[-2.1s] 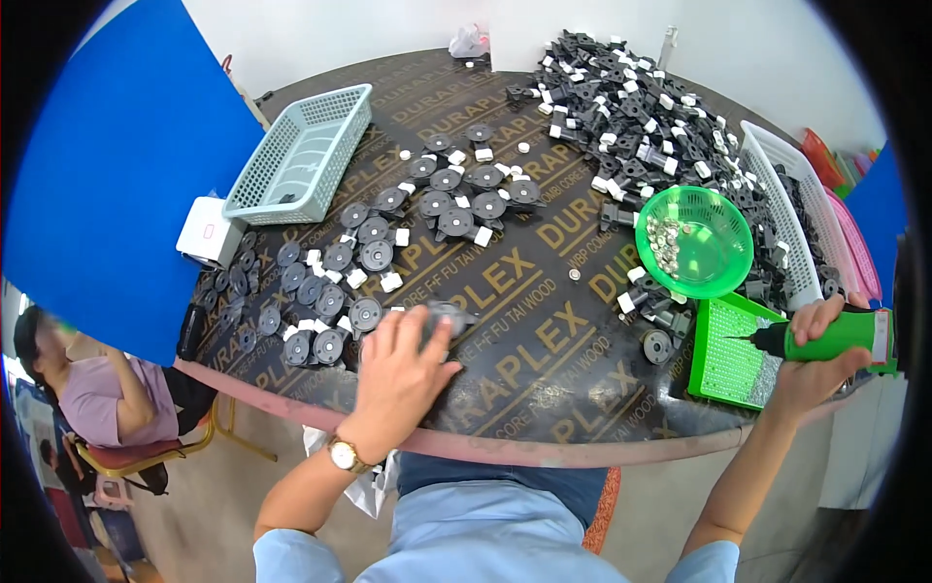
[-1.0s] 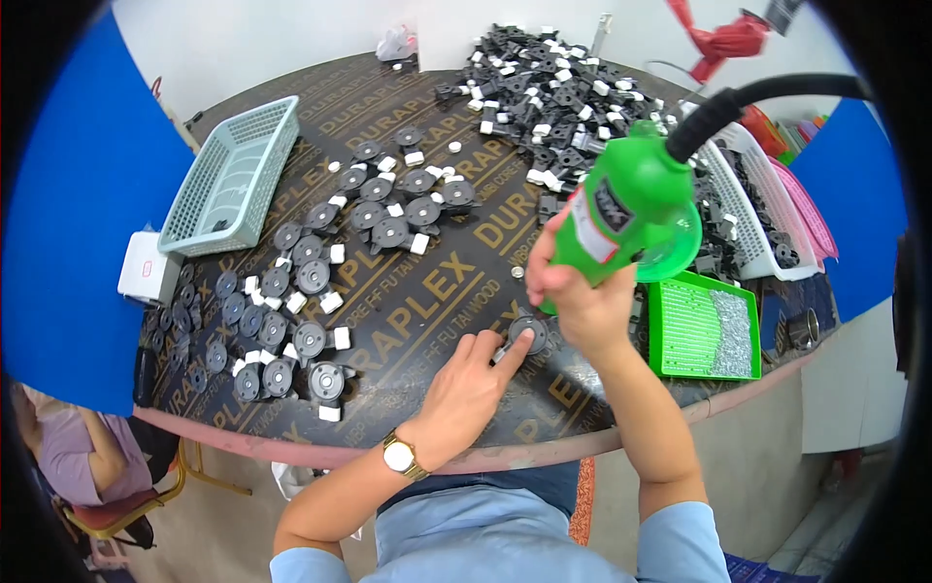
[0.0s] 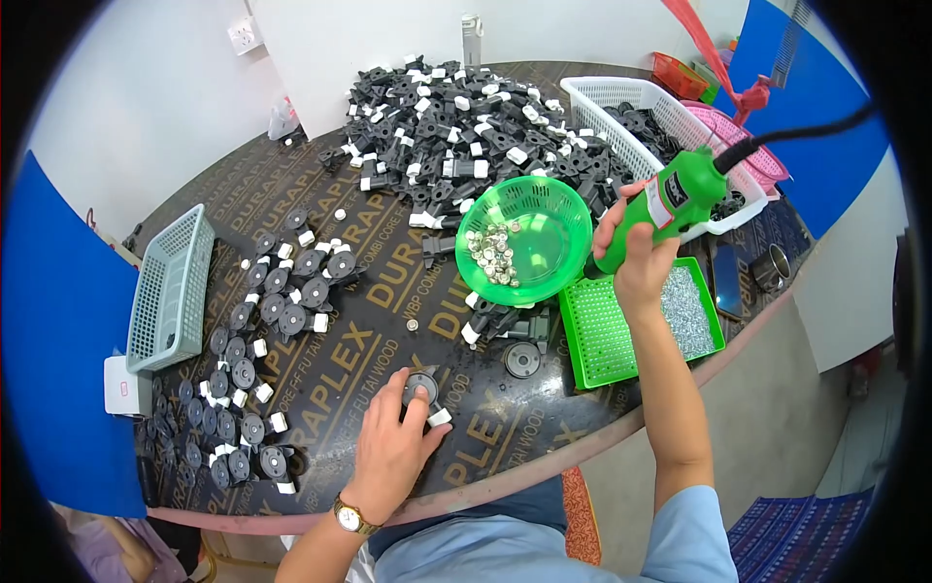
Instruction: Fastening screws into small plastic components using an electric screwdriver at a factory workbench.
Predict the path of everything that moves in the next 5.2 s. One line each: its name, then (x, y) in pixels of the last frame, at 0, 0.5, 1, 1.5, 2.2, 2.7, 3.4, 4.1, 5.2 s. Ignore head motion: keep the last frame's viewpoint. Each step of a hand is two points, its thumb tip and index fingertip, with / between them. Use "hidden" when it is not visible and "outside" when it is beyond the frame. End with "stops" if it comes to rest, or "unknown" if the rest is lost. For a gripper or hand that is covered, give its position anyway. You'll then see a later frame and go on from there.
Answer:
green electric screwdriver: (663, 208) (649, 207) (650, 205) (544, 289) (449, 279) (617, 254) (649, 204) (704, 235) (467, 348)
black round plastic component with white tab: (421, 392) (422, 392) (419, 391) (449, 393) (451, 393) (435, 392) (432, 395) (433, 397) (442, 398)
left hand: (440, 430)/(425, 394) (438, 433)/(424, 395) (438, 435)/(425, 395) (455, 436)/(449, 394) (456, 437)/(452, 395) (451, 430)/(439, 392) (440, 418)/(428, 402) (442, 419)/(432, 401) (450, 420)/(435, 405)
right hand: (648, 230)/(625, 191) (635, 231)/(614, 193) (639, 228)/(619, 192) (538, 381)/(469, 261) (367, 380)/(397, 297) (586, 313)/(545, 229) (634, 227)/(611, 191) (729, 264)/(662, 198) (441, 440)/(419, 318)

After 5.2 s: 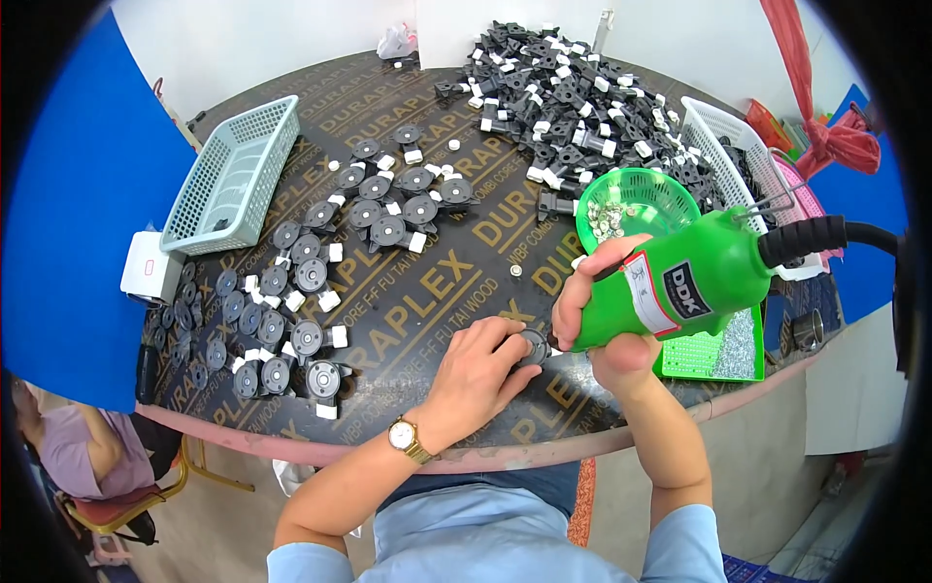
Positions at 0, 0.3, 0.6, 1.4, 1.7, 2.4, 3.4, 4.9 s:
green electric screwdriver: (660, 289) (660, 286) (654, 283) (777, 273) (785, 249) (764, 237) (773, 317) (621, 232)
black round plastic component with white tab: (532, 348) (530, 348) (531, 347) (501, 378) (358, 502) hidden hidden hidden
black round plastic component with white tab: (323, 379) (323, 379) (323, 379) (323, 379) (323, 379) (323, 379) (322, 373) (521, 341)
left hand: (530, 373)/(524, 353) (532, 372)/(523, 354) (531, 373)/(525, 353) (506, 400)/(496, 374) (363, 508)/(370, 497) (330, 481)/(324, 460) (336, 416)/(329, 383) (508, 387)/(528, 352)
right hand: (638, 366)/(589, 254) (639, 365)/(587, 253) (620, 361)/(583, 251) (790, 313)/(730, 233) (799, 261)/(770, 221) (758, 246)/(736, 215) (818, 370)/(758, 254) (602, 297)/(550, 207)

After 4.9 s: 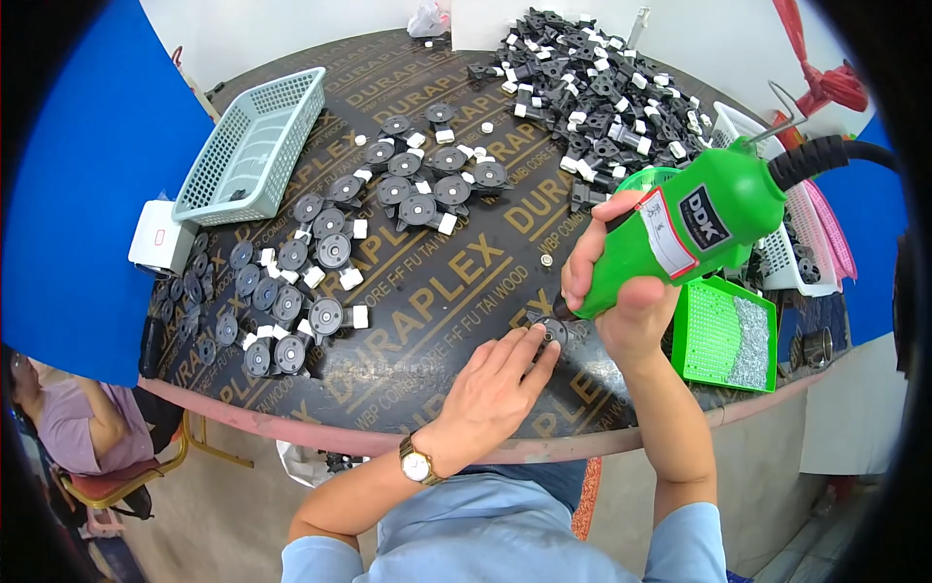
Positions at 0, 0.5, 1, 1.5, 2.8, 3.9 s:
green electric screwdriver: (673, 233) (677, 230) (689, 234) (675, 229) (805, 274) (795, 280)
black round plastic component with white tab: (549, 334) (548, 333) (547, 331) (547, 331) (524, 328) (544, 371)
left hand: (530, 379)/(554, 345) (533, 379)/(551, 347) (534, 377)/(550, 347) (532, 378)/(550, 344) (542, 349)/(546, 322) (550, 390)/(560, 341)
right hand: (658, 297)/(598, 200) (652, 290)/(595, 199) (674, 294)/(612, 199) (648, 291)/(597, 202) (814, 304)/(778, 244) (802, 310)/(775, 248)

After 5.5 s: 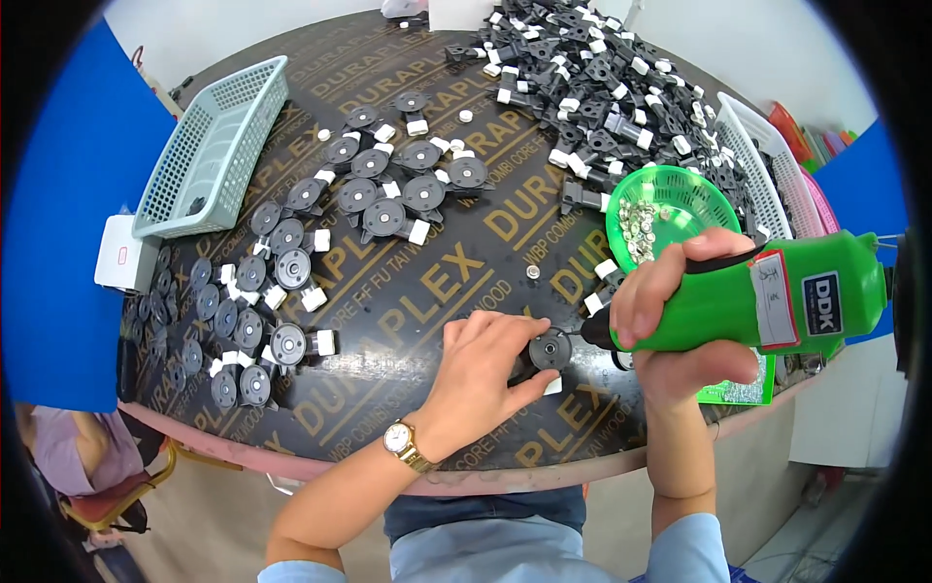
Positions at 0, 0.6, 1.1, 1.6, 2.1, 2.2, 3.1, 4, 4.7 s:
green electric screwdriver: (750, 300) (716, 251) (819, 296) (844, 317) (808, 280) (809, 280) (838, 314) (733, 338) (829, 312)
black round plastic component with white tab: (549, 350) (555, 349) (544, 355) (568, 363) (558, 373) (557, 377) (559, 376) (559, 373) (394, 517)
left hand: (546, 378)/(546, 325) (556, 376)/(548, 330) (536, 379)/(549, 335) (532, 378)/(563, 362) (552, 403)/(562, 375) (546, 402)/(570, 368) (568, 401)/(556, 359) (563, 398)/(557, 357) (402, 529)/(407, 502)
right hand: (757, 393)/(684, 229) (653, 327)/(627, 222) (846, 349)/(789, 244) (854, 347)/(828, 268) (808, 305)/(780, 250) (809, 304)/(782, 249) (853, 337)/(823, 265) (672, 424)/(653, 288) (840, 348)/(810, 267)

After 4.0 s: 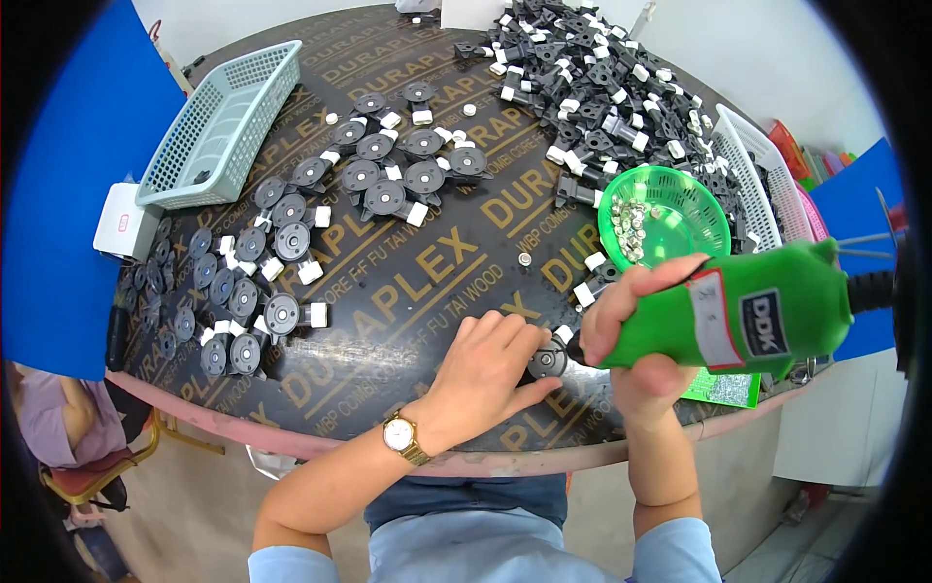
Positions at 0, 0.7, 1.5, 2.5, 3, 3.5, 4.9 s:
green electric screwdriver: (717, 315) (814, 311) (789, 292) (785, 338) (717, 340) (655, 290) (789, 300)
black round plastic component with white tab: (546, 360) (375, 496) hidden hidden hidden hidden hidden
black round plastic component with white tab: (424, 176) (424, 176) (424, 176) (513, 358) (515, 359) (512, 359) (502, 353)
left hand: (550, 385)/(545, 344) (383, 508)/(389, 482) (286, 472)/(280, 457) (503, 397)/(514, 349) (507, 399)/(515, 351) (509, 399)/(516, 352) (475, 368)/(503, 354)
right hand: (658, 391)/(640, 270) (825, 344)/(797, 269) (793, 316)/(768, 260) (801, 423)/(739, 269) (688, 453)/(629, 281) (555, 381)/(565, 263) (784, 329)/(764, 266)

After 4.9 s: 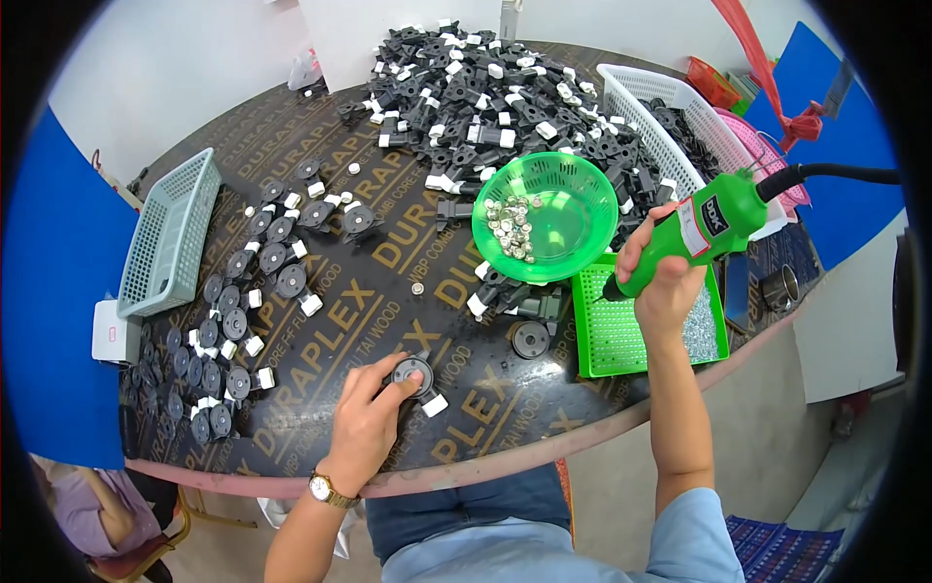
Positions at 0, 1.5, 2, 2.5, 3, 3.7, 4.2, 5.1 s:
green electric screwdriver: (690, 233) (428, 285) (451, 264) (426, 271) (414, 258) (711, 235) (692, 239) (710, 279)
black round plastic component with white tab: (412, 377) (419, 357) (418, 354) (419, 357) (420, 357) (409, 369) (411, 371) (432, 390)
left hand: (398, 395)/(415, 378) (444, 400)/(442, 358) (444, 393)/(440, 357) (438, 387)/(442, 354) (433, 382)/(444, 355) (425, 397)/(426, 372) (424, 400)/(424, 372) (432, 422)/(449, 389)
right hand: (682, 269)/(655, 209) (373, 355)/(393, 248) (395, 340)/(410, 234) (381, 341)/(391, 244) (341, 325)/(378, 257) (706, 246)/(679, 209) (684, 259)/(660, 216) (739, 323)/(664, 220)

